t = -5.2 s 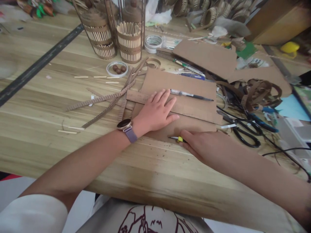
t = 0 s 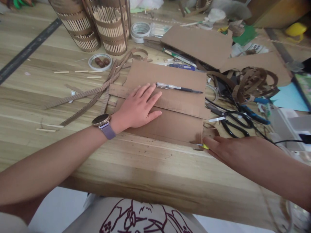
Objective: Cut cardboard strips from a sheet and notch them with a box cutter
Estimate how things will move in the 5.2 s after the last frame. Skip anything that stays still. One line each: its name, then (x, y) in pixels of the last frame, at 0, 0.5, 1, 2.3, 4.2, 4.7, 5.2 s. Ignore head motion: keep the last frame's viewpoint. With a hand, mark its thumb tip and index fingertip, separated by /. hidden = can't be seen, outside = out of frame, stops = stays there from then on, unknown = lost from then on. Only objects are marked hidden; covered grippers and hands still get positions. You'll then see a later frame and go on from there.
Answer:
yellow and black box cutter: hidden hidden (227, 153) (165, 135) hidden hidden hidden

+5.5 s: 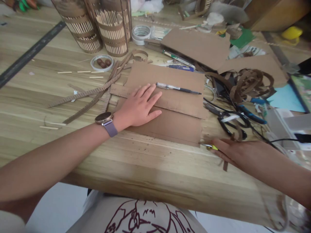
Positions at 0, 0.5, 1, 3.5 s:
yellow and black box cutter: (214, 148) (228, 148) (165, 133) (195, 147)
curled cardboard strip: (232, 131) (230, 124) stops
left hand: (159, 112)/(160, 93) (161, 111)/(161, 93) (161, 111)/(161, 93) (170, 115)/(167, 96)
right hand: (215, 148)/(219, 151) (224, 148)/(226, 150) (163, 135)/(170, 135) (191, 148)/(199, 148)

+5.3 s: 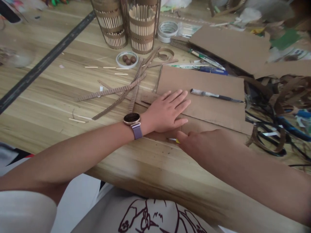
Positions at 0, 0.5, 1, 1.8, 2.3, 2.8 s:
yellow and black box cutter: (177, 140) hidden hidden (179, 142) (187, 141) (196, 141)

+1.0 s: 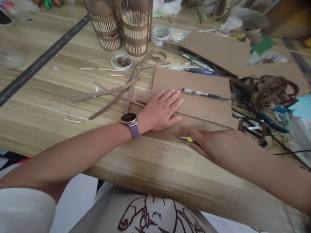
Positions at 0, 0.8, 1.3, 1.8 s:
yellow and black box cutter: hidden (174, 138) (181, 138) (189, 137)

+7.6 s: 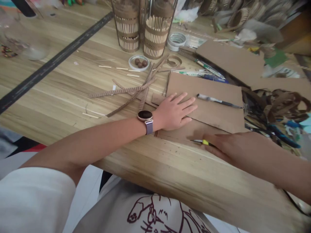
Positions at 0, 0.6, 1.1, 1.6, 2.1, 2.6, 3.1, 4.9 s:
yellow and black box cutter: (170, 135) (170, 134) (173, 134) (177, 135) (167, 134) (169, 135) hidden (180, 137)

